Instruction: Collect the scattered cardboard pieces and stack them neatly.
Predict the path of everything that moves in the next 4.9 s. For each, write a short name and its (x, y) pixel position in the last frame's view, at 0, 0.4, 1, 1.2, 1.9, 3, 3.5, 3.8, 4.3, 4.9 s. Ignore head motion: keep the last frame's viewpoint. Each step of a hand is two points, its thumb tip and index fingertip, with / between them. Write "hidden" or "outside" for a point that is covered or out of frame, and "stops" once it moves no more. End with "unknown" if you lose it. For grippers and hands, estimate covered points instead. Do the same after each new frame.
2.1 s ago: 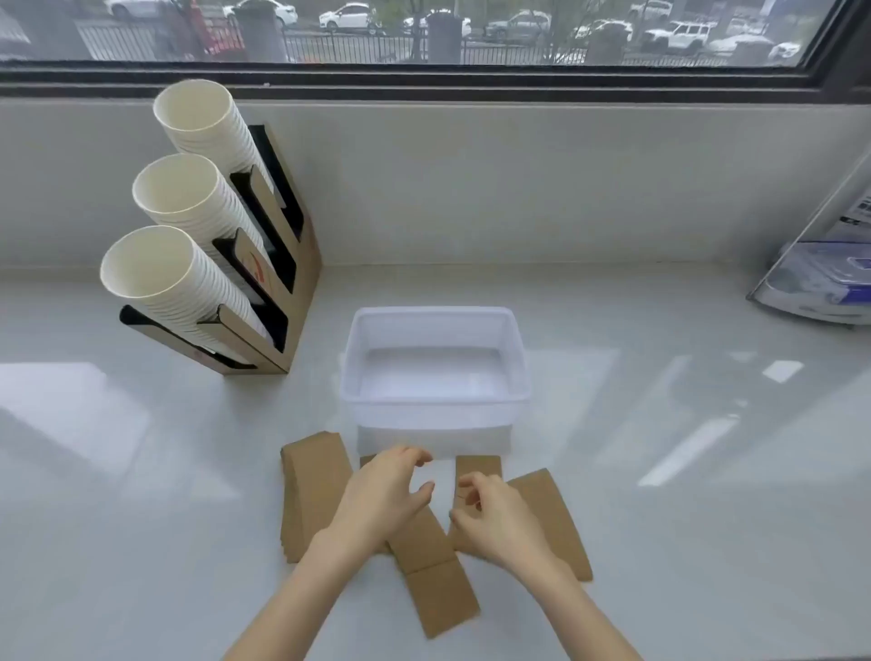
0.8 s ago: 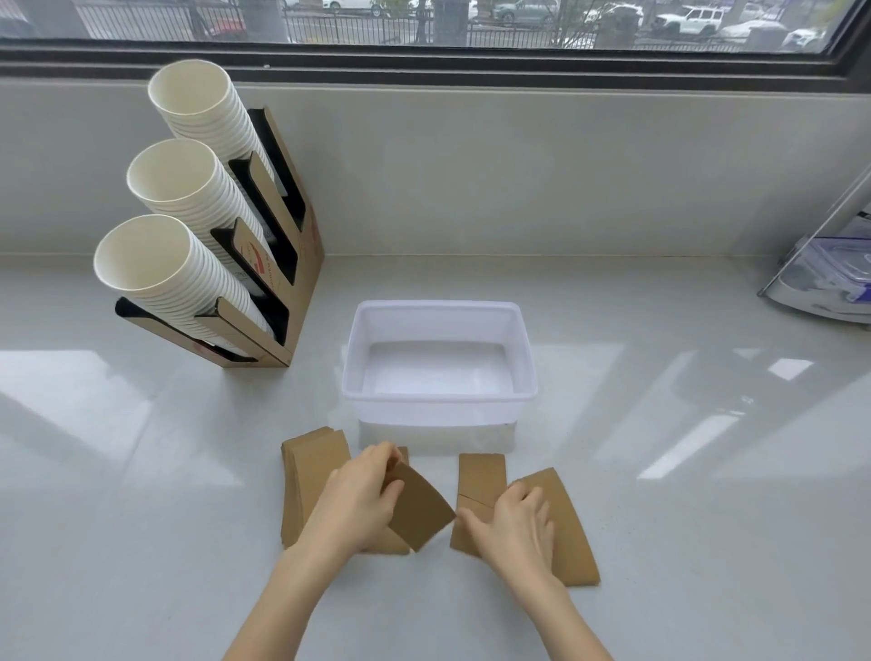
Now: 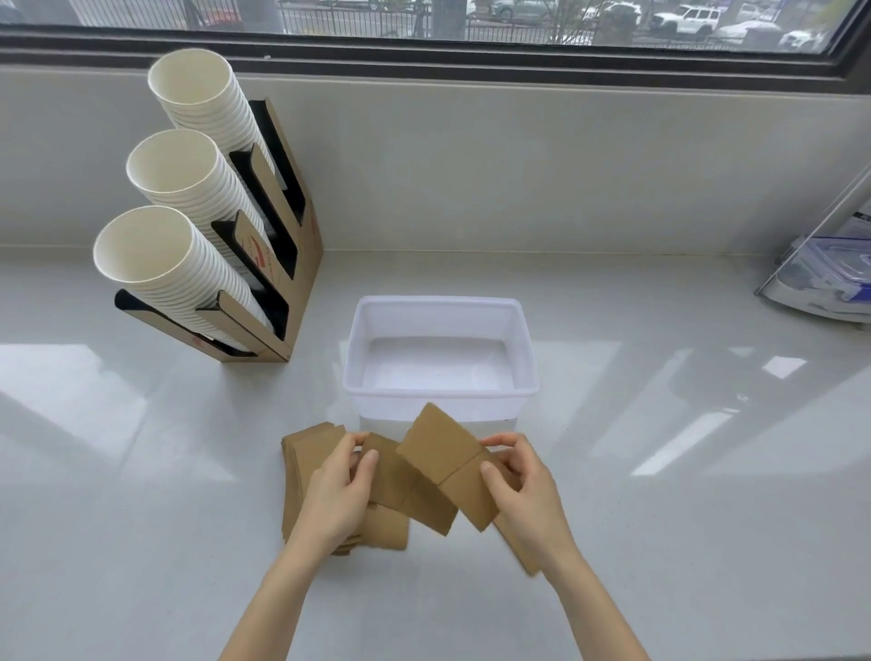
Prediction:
brown cardboard sleeve: (406, 487) (374, 463) hidden hidden hidden hidden hidden hidden hidden hidden
brown cardboard sleeve: (455, 466) (433, 481) (405, 479) (405, 481) (384, 477) (293, 474) (293, 475) (305, 471) hidden hidden
brown cardboard sleeve: (517, 542) (517, 542) (508, 505) (503, 505) (448, 468) hidden hidden hidden hidden hidden
brown cardboard sleeve: (386, 525) (386, 525) (386, 525) (386, 525) (386, 525) (390, 491) (410, 470) (435, 451) (366, 462) (365, 459)
left hand: (372, 445)/(383, 442) (395, 455)/(393, 444) (377, 461)/(372, 440) (377, 462)/(371, 442) (356, 460)/(352, 443) (255, 467)/(247, 454) (257, 466)/(249, 456) (270, 461)/(265, 448) (298, 453)/(313, 443) (331, 451)/(324, 430)
right hand: (480, 463)/(473, 449) (444, 476)/(443, 458) (493, 524)/(528, 477) (497, 521)/(521, 476) (451, 488)/(460, 426) (371, 497)/(419, 471) (410, 480)/(429, 459) (452, 451)/(440, 424) (379, 445)/(364, 418) (380, 445)/(385, 402)

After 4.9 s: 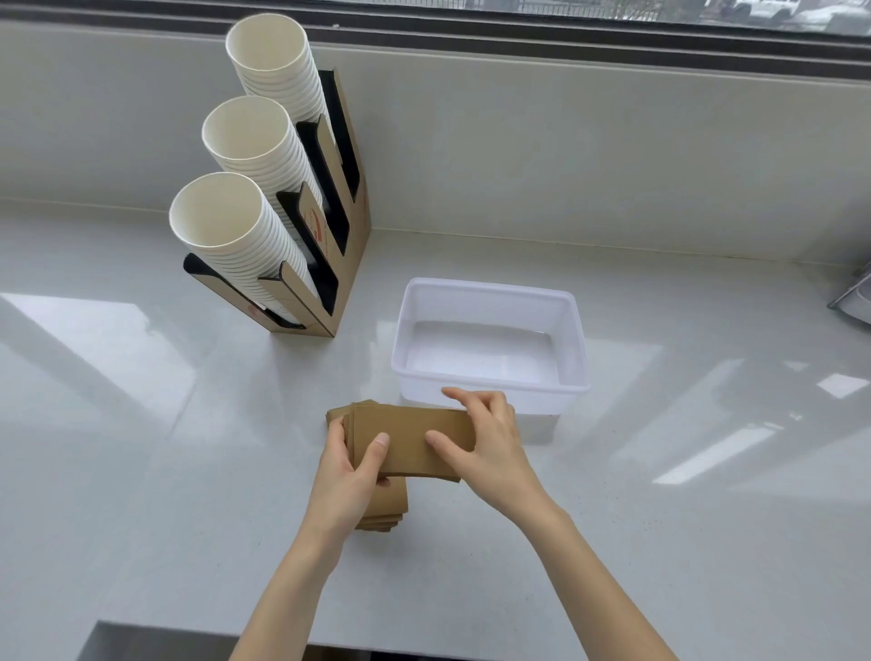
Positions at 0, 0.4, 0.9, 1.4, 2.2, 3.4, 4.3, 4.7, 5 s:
stack of brown cardboard sleeves: (384, 496) (384, 496) (384, 496) (384, 496) (384, 496) (345, 434) (346, 448) (337, 412) (358, 402)
brown cardboard sleeve: (412, 440) (491, 455) (509, 494) (503, 469) (379, 449) hidden hidden hidden hidden
left hand: (382, 430)/(375, 407) (462, 454)/(462, 441) (475, 499)/(472, 445) (471, 456)/(469, 433) (364, 406)/(363, 386) (370, 417)/(363, 425) (366, 440)/(331, 424) (346, 412)/(321, 403) (357, 406)/(335, 401)
right hand: (430, 428)/(436, 386) (529, 453)/(524, 429) (544, 502)/(529, 464) (532, 473)/(528, 452) (399, 461)/(400, 458) (358, 457)/(381, 449) (366, 472)/(379, 456) (373, 447)/(379, 434) (391, 451)/(400, 424)

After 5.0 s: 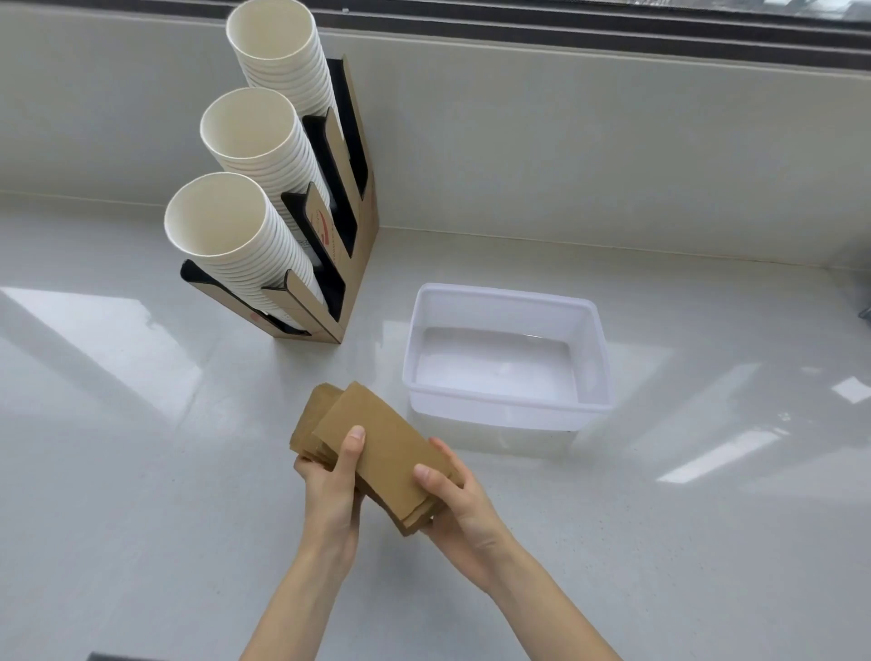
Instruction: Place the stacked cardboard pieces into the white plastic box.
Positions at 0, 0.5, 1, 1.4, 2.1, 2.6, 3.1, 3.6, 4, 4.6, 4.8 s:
stack of brown cardboard sleeves: (378, 457) (432, 455) (488, 472) (487, 484) (486, 487) (485, 487) (483, 480) (497, 470) (498, 421) (481, 405) (467, 390)
left hand: (368, 430)/(343, 418) (416, 468)/(393, 420) (457, 518)/(432, 435) (459, 529)/(432, 435) (464, 530)/(441, 434) (458, 535)/(430, 424) (466, 518)/(437, 427) (476, 504)/(460, 426) (479, 440)/(445, 381) (465, 422)/(426, 366) (451, 400)/(426, 359)
right hand: (405, 481)/(412, 442) (467, 478)/(471, 426) (510, 503)/(516, 419) (504, 526)/(549, 435) (510, 526)/(527, 446) (499, 529)/(528, 437) (499, 520)/(528, 435) (515, 501)/(528, 419) (512, 452)/(508, 415) (493, 438)/(481, 409) (521, 407)/(513, 388)

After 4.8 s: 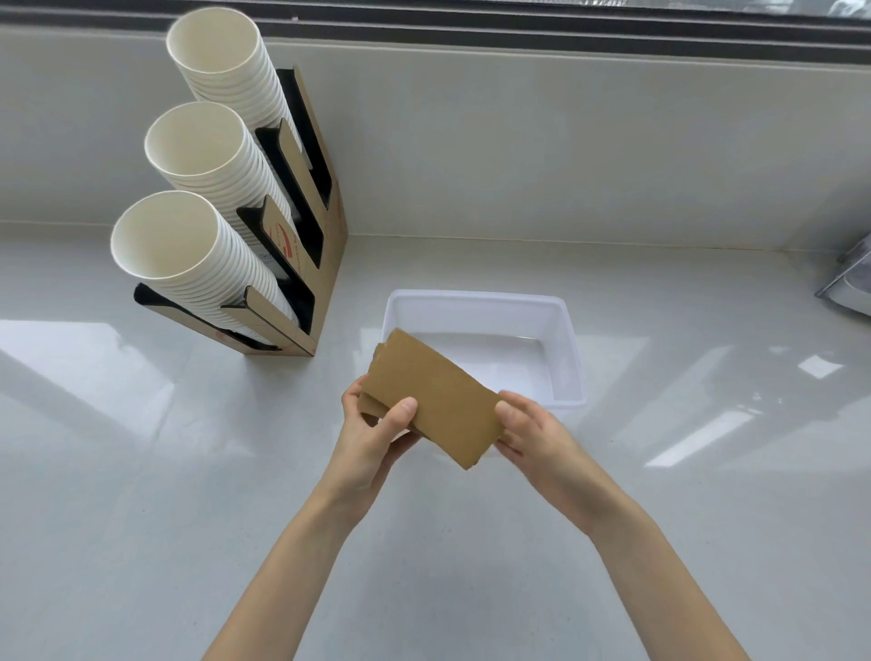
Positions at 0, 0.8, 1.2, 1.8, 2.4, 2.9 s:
stack of brown cardboard sleeves: (434, 398) (460, 394) (466, 331) (432, 355) (417, 364) (408, 363)
left hand: (419, 409)/(397, 367) (443, 367)/(436, 346) (423, 301)/(420, 297) (384, 329)/(385, 329) stops
right hand: (490, 411)/(486, 390) (460, 373)/(446, 381) (469, 312)/(457, 327) (430, 334)/(447, 343) (421, 337)/(450, 351) (406, 332)/(427, 344)

